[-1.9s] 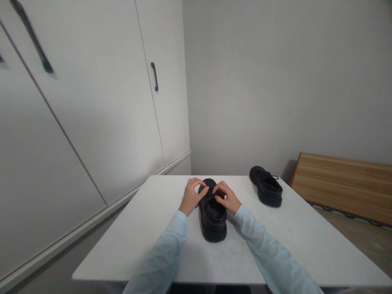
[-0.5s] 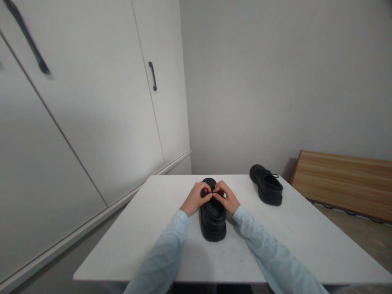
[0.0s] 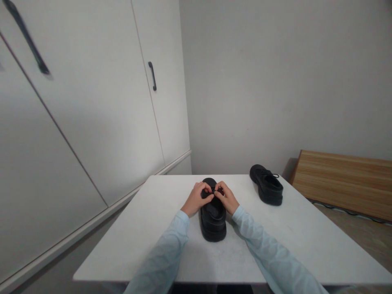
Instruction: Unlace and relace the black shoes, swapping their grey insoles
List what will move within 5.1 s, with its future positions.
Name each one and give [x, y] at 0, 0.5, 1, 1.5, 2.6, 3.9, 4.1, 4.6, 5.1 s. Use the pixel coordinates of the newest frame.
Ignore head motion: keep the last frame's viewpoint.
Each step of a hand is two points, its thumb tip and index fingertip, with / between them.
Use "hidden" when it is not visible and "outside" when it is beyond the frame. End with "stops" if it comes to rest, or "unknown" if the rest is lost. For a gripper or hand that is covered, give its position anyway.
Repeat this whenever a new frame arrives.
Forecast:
left hand: [212, 196]/[211, 194] [210, 194]/[208, 194] [213, 194]/[211, 193] [210, 192]/[209, 190] [181, 175]/[185, 177] [214, 201]/[215, 187] stops
right hand: [215, 192]/[216, 191] [214, 194]/[215, 194] [220, 185]/[220, 187] [225, 181]/[226, 184] [227, 181]/[225, 180] [216, 185]/[216, 187] [214, 191]/[217, 192] [216, 186]/[218, 189] [218, 187]/[220, 182]

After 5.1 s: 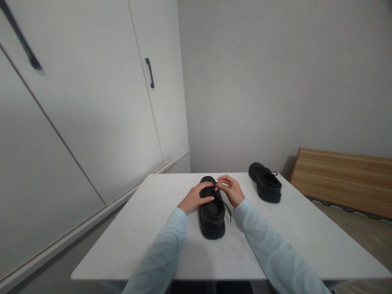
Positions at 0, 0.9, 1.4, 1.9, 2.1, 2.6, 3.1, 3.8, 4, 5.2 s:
black shoelace: [216, 187] [218, 185] [222, 183] [213, 190] [213, 190] [209, 191] [207, 191] [207, 190] [207, 190] [204, 187]
left hand: [214, 199]/[214, 185] [214, 199]/[215, 186] [214, 199]/[215, 186] [212, 194]/[214, 185] [206, 185]/[207, 184] [210, 192]/[207, 191] [206, 186]/[206, 188] [208, 186]/[207, 188] [209, 187]/[206, 187] [200, 187]/[198, 183]
right hand: [217, 184]/[219, 180] [223, 183]/[223, 184] [230, 177]/[230, 179] [226, 186]/[218, 175] [213, 193]/[210, 183] [211, 198]/[210, 184] stops

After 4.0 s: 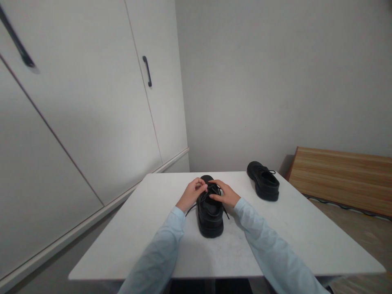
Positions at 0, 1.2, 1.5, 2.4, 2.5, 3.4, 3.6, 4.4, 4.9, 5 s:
black shoelace: [206, 189] [203, 187] [202, 184] [209, 188] [209, 188] [213, 188] stops
left hand: [208, 186]/[205, 186] [199, 186]/[197, 182] [196, 182]/[193, 180] [199, 181]/[200, 188] [199, 182]/[200, 188] [206, 192]/[209, 183] [208, 198]/[209, 183] stops
right hand: [210, 197]/[208, 183] [210, 196]/[208, 183] [210, 196]/[208, 183] [217, 183]/[217, 186] [217, 183]/[217, 185] [213, 186]/[216, 187] [214, 185]/[216, 187] [220, 181]/[222, 177] [215, 189]/[215, 187] [215, 187]/[215, 186]

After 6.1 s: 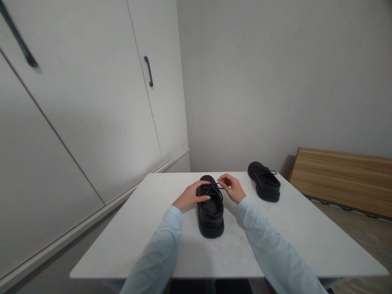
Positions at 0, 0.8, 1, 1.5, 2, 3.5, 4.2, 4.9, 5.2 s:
black shoelace: [217, 185] [219, 183] [220, 183] [221, 182] [213, 186] [207, 189] stops
left hand: [210, 198]/[210, 184] [209, 198]/[210, 185] [209, 198]/[210, 185] [209, 198]/[210, 185] [209, 198]/[210, 185] [203, 185]/[201, 188] [204, 189]/[202, 188] [203, 183]/[201, 184] [199, 181]/[197, 178]
right hand: [218, 182]/[218, 182] [223, 181]/[224, 182] [224, 177]/[226, 179] [232, 173]/[235, 174] [224, 191]/[211, 186] [211, 196]/[210, 184] stops

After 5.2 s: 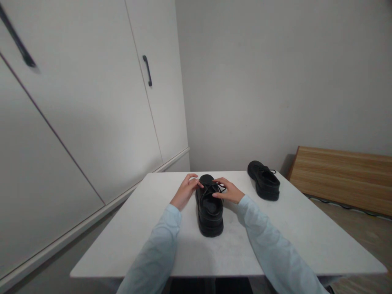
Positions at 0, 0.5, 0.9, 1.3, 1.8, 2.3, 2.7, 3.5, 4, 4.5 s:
black shoelace: [206, 188] [206, 187] [205, 187] [203, 186] [198, 182] [198, 182] [197, 179] [211, 187] [214, 186] [214, 186]
left hand: [198, 180]/[197, 177] [198, 182]/[197, 181] [202, 189]/[200, 186] [197, 181]/[197, 181] [191, 176]/[188, 175] [188, 174]/[187, 174] [191, 175]/[190, 176] [202, 184]/[201, 185] [209, 198]/[210, 181] [209, 197]/[210, 181]
right hand: [213, 195]/[211, 182] [212, 196]/[211, 182] [212, 196]/[211, 182] [213, 195]/[211, 182] [213, 195]/[211, 182] [213, 195]/[212, 182] [213, 190]/[212, 183] [217, 186]/[218, 186] [216, 184]/[217, 186] [217, 182]/[218, 184]

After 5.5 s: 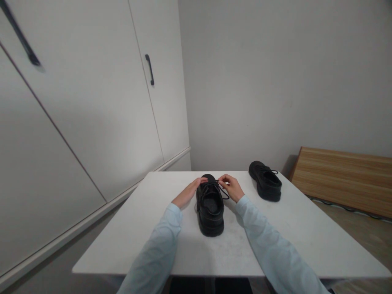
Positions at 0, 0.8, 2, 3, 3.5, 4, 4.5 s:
black shoelace: [216, 185] [217, 184] [220, 180] [223, 180] [223, 180] [221, 176] [207, 183]
left hand: [202, 179]/[209, 180] [202, 179]/[209, 180] [202, 182]/[205, 181] [202, 182]/[205, 182] [203, 183]/[205, 182] [203, 184]/[205, 182] [203, 186]/[201, 183]
right hand: [218, 182]/[219, 183] [219, 183]/[219, 183] [228, 174]/[230, 174] [232, 171]/[232, 172] [231, 172]/[232, 174] [229, 175]/[229, 175] [215, 186]/[213, 179]

